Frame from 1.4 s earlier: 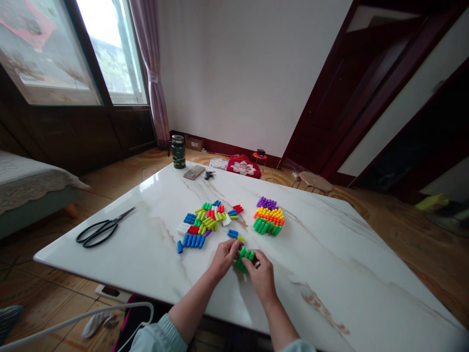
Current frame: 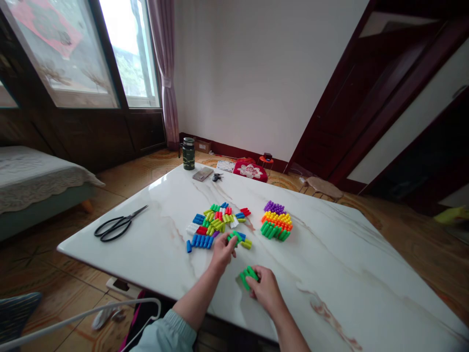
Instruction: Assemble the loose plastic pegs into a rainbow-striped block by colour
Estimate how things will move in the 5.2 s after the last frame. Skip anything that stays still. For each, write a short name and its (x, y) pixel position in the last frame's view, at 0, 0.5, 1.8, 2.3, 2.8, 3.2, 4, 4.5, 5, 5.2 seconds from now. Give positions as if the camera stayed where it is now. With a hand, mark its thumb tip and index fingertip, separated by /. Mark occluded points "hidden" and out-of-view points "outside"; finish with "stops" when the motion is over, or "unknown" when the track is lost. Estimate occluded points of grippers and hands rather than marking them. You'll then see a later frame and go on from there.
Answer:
green peg piece: (234, 238) (252, 247) (249, 263) (243, 238) (243, 242) (250, 249) (278, 234) stops
green peg piece: (248, 278) (259, 246) (255, 254) (263, 247) (252, 244) (256, 251) (283, 235) stops
left hand: (240, 236)/(240, 239) (252, 254)/(254, 250) (248, 255)/(252, 250) (243, 240)/(236, 234) (247, 247)/(246, 237) (248, 253)/(252, 243) (249, 247)/(249, 244) stops
right hand: (246, 271)/(248, 273) (259, 246)/(259, 242) (252, 258)/(255, 248) (265, 248)/(267, 244) (255, 247)/(257, 244) (260, 252)/(257, 246) (285, 240)/(287, 244) (280, 240)/(278, 242) stops

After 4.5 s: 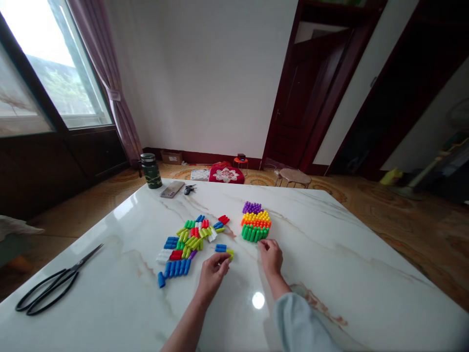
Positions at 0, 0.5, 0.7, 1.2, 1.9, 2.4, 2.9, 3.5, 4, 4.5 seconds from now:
green peg piece: (190, 224) (190, 224) (190, 224) (190, 224) (190, 221) (191, 219) (228, 259) (228, 266) (230, 262) (235, 256)
green peg piece: (180, 245) (180, 245) (180, 245) (180, 245) hidden hidden hidden hidden (182, 252) (211, 249)
blue peg piece: (184, 267) (184, 267) (184, 267) (184, 267) (184, 267) (184, 267) (184, 267) (184, 267) (185, 280) (185, 282)
left hand: (232, 259)/(232, 258) (231, 259)/(231, 258) (231, 259)/(231, 258) (229, 265)/(234, 263) (185, 226)/(189, 216) (190, 227)/(193, 216) (206, 259)/(215, 252) (188, 246)/(195, 234) (183, 257)/(183, 249) (214, 248)/(213, 247)
right hand: (261, 241)/(260, 243) (260, 242)/(258, 242) (260, 242)/(258, 244) (241, 258)/(240, 260) (242, 257)/(240, 259) (241, 257)/(240, 256) (233, 263)/(227, 253) (227, 271)/(225, 258) (233, 266)/(228, 258) (237, 258)/(234, 255)

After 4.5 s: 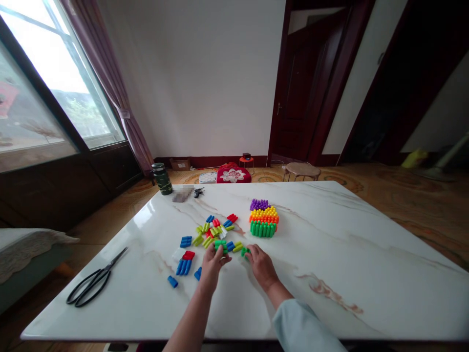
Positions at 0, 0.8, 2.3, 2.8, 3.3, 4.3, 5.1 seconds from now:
green peg piece: (245, 251) (245, 252) (245, 253) (245, 252) (243, 252) (265, 242) (260, 233)
green peg piece: (221, 245) (233, 248) (234, 252) (236, 253) (233, 253) (260, 244) (255, 232)
left hand: (223, 244)/(223, 243) (236, 251)/(231, 249) (238, 254)/(238, 262) (241, 255)/(241, 262) (239, 255)/(238, 256) (242, 259)/(243, 259) (239, 259)/(243, 261)
right hand: (247, 252)/(244, 250) (247, 252)/(247, 249) (245, 254)/(245, 253) (244, 255)/(243, 256) (242, 256)/(243, 251) (264, 243)/(263, 241) (256, 243)/(254, 243)

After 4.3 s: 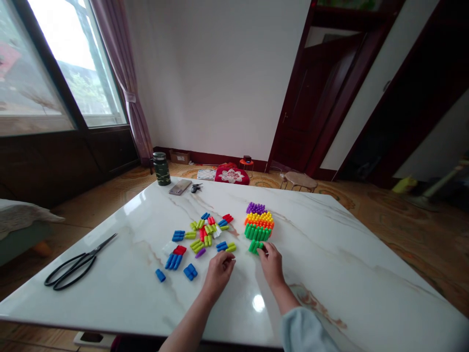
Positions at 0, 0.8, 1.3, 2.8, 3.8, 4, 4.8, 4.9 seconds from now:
green peg piece: (259, 246) (254, 237) stops
green peg piece: (254, 247) (249, 236) stops
lime two-peg piece: (191, 235) (191, 235) (191, 235) (191, 235) (191, 235) (197, 237) (222, 247) (222, 248)
left hand: (234, 261)/(236, 260) (231, 260)/(234, 263) (232, 260)/(235, 262) (214, 248)/(217, 244) (209, 243)/(215, 236) (196, 234)/(201, 217) (224, 247)/(222, 243) (224, 249)/(223, 244)
right hand: (258, 247)/(257, 245) (250, 247)/(248, 246) (244, 252)/(241, 248) (237, 262)/(228, 258) (235, 256)/(237, 257) (232, 257)/(233, 253) (237, 251)/(236, 249) (237, 250)/(236, 249)

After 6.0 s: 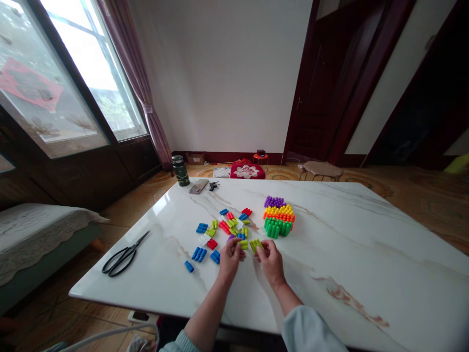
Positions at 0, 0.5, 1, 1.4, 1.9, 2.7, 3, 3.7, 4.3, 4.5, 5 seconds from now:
lime two-peg piece: (243, 244) (244, 245) (237, 236) (225, 247) (225, 247) (225, 247) (225, 250) (245, 254) (247, 260) (253, 256) (299, 236)
lime two-peg piece: (215, 224) (215, 224) (215, 224) (216, 222) (220, 217) (203, 249) (209, 249) (235, 254) (239, 259) (247, 257) (296, 236)
left hand: (243, 242)/(242, 240) (246, 245)/(243, 240) (233, 238)/(235, 230) (215, 227)/(218, 217) (224, 218)/(223, 214) (204, 249)/(202, 247) (212, 246)/(210, 245) (239, 253)/(237, 250) (242, 261)/(241, 258) (244, 260)/(242, 249) (245, 258)/(244, 255)
right hand: (258, 246)/(259, 245) (260, 247)/(260, 242) (259, 246)/(261, 244) (258, 246)/(260, 244) (258, 246)/(259, 244) (243, 251)/(232, 241) (228, 254)/(222, 249) (246, 253)/(246, 248) (247, 261)/(244, 259) (257, 257)/(254, 257) (300, 242)/(298, 237)

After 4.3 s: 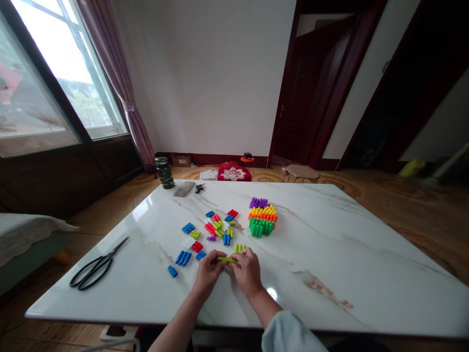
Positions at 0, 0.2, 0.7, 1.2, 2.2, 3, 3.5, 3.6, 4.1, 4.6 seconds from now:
lime two-peg piece: (232, 260) (237, 256) (280, 234) stops
lime two-peg piece: (223, 259) (230, 256) (277, 234) (276, 231) stops
lime peg piece: (195, 235) (195, 235) (195, 235) (195, 235) (198, 235) (217, 238) (230, 241) (234, 248) (227, 254) (227, 256)
lime peg piece: (218, 225) (218, 225) (218, 225) (218, 225) (218, 225) (217, 222) (233, 233) (236, 236) (233, 240) (227, 240)
left hand: (227, 262)/(226, 258) (228, 260)/(226, 250) (229, 258)/(228, 255) (228, 257)/(228, 256) (196, 239)/(199, 230) (221, 228)/(223, 223) (229, 232)/(231, 232) (233, 238)/(236, 238) (228, 244)/(232, 245) (231, 247)/(229, 244)
right hand: (231, 261)/(228, 259) (240, 257)/(238, 257) (281, 240)/(280, 235) (281, 236)/(279, 232) (248, 252)/(247, 250) (248, 255)/(246, 252) (247, 250)/(250, 236) (246, 252)/(247, 235) (237, 245)/(238, 235) (231, 236)/(231, 237)

